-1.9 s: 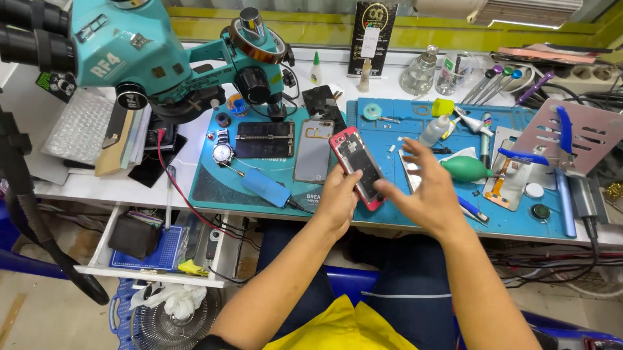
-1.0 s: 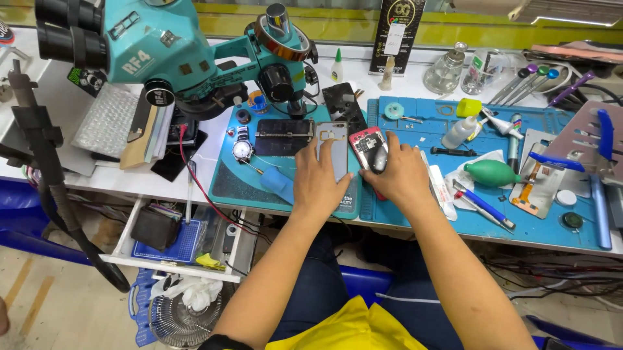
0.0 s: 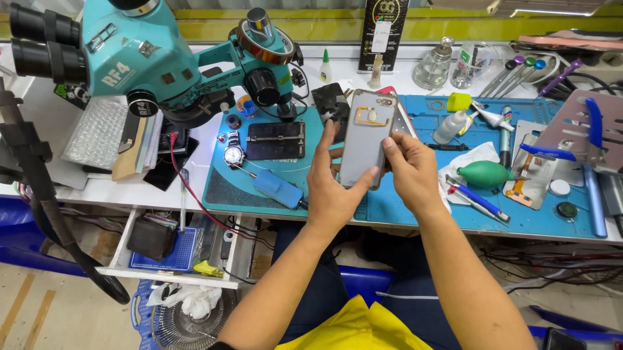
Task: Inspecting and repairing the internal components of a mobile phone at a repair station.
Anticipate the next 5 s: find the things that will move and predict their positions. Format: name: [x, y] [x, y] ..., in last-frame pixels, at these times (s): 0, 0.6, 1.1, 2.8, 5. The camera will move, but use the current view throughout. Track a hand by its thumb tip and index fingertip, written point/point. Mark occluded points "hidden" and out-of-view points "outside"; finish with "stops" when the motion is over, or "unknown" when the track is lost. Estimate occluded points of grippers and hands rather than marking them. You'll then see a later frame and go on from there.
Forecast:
gray phone display panel with orange flex cable: [367, 139] [274, 164] [221, 190] [343, 179] [368, 176]
blue rotary glue remover tool: [275, 188] [307, 185] [334, 182] [414, 213] hidden
left hand: [373, 170]/[327, 121] [304, 171]/[283, 153] [256, 179]/[235, 147] [389, 173]/[370, 148] [396, 180]/[388, 159]
right hand: [389, 139]/[380, 137] [304, 193]/[303, 175] [331, 195]/[341, 164] [398, 215]/[416, 197] unknown

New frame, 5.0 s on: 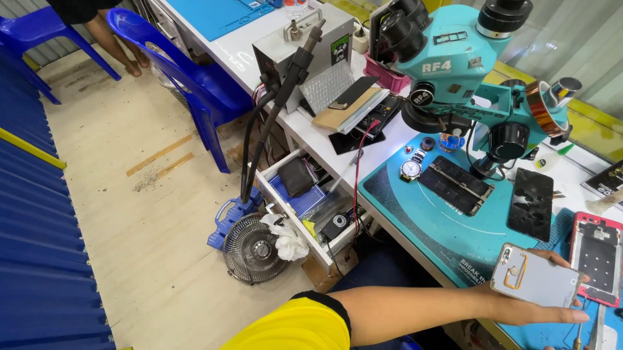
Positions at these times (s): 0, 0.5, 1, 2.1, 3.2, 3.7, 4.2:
gray phone display panel with orange flex cable: [535, 278] [535, 275] [534, 273] [510, 265] [517, 260] [517, 251] [543, 256]
blue rotary glue remover tool: hidden hidden hidden [549, 348] outside outside outside
left hand: [575, 308]/[572, 281] [570, 306]/[570, 276] [566, 302]/[568, 270] [558, 300]/[558, 266] [549, 288]/[555, 257] [541, 271]/[556, 249] [567, 296]/[552, 269]

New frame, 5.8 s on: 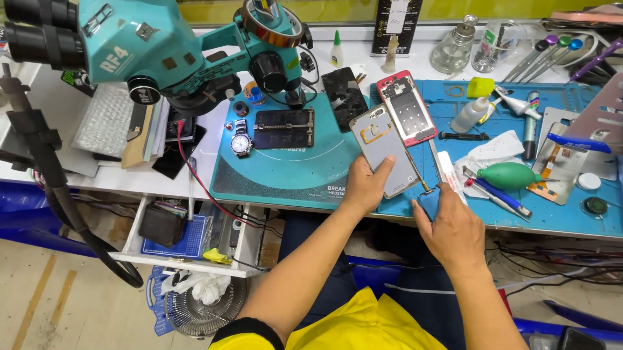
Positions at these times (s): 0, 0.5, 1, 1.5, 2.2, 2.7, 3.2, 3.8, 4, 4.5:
gray phone display panel with orange flex cable: [385, 151] [399, 144] [383, 145] [395, 146] [388, 146] [375, 142] [583, 209] [393, 150] stops
blue rotary glue remover tool: [430, 202] [447, 197] hidden hidden [446, 211] [435, 202] [592, 303] [446, 206] stops
left hand: [398, 155]/[394, 160] [406, 155]/[408, 158] [392, 159]/[389, 143] [406, 160]/[402, 149] [409, 155]/[401, 152] [392, 154]/[384, 147] [580, 230]/[581, 216] [410, 163]/[401, 157] [407, 160]/[397, 156] [411, 165]/[401, 161]
right hand: [413, 205]/[441, 187] [428, 201]/[458, 179] unknown

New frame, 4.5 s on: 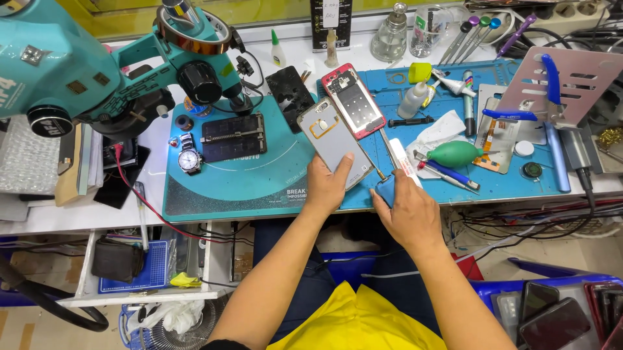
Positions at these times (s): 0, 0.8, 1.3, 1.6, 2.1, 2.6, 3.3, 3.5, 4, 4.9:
left hand: [352, 155]/[344, 153] [348, 147]/[350, 166] [349, 149]/[353, 167] [349, 149]/[353, 168] [350, 150]/[354, 169] [346, 147]/[350, 163] stops

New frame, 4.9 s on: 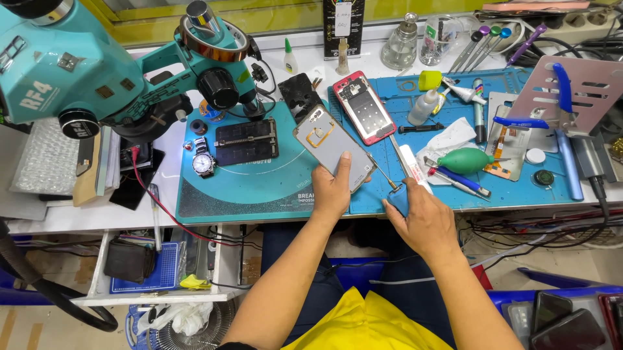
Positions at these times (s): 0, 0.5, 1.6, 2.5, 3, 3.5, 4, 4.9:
left hand: [357, 151]/[360, 171] [354, 148]/[358, 167] [347, 148]/[358, 162] [347, 148]/[354, 161] [347, 148]/[354, 160] [345, 147]/[357, 161] [369, 161]/[373, 169] [345, 148]/[355, 167]
right hand: [381, 205]/[404, 181] [382, 206]/[405, 183] [382, 205]/[404, 181] [383, 205]/[405, 182] [384, 206]/[405, 182] [383, 207]/[405, 182] [383, 202]/[407, 181] [373, 195]/[395, 170]

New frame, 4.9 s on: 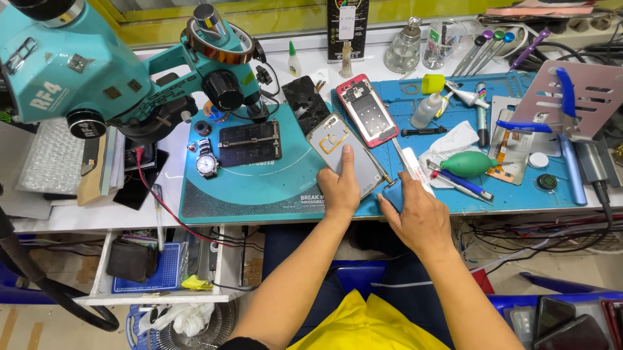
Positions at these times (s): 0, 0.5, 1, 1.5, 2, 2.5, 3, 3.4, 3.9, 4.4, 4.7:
blue rotary glue remover tool: [394, 194] [394, 195] [406, 190] [395, 194] [395, 195] [395, 195] [414, 187] [402, 193] [399, 195] [392, 195] [391, 195]
left hand: [348, 152]/[357, 171] [352, 154]/[360, 178] [356, 150]/[361, 176] [356, 154]/[359, 179] [357, 155]/[360, 178] [357, 154]/[360, 176] [357, 154]/[361, 176] [373, 150]/[364, 152] [347, 145]/[350, 153] [339, 149]/[347, 155] [341, 150]/[348, 158]
right hand: [376, 198]/[398, 174] [378, 198]/[400, 174] [390, 194]/[411, 171] [379, 198]/[400, 174] [380, 197]/[401, 173] [380, 198]/[401, 173] [398, 188]/[418, 170] [386, 193]/[406, 172] [383, 196]/[404, 173] [377, 198]/[396, 172] [378, 199]/[397, 171]

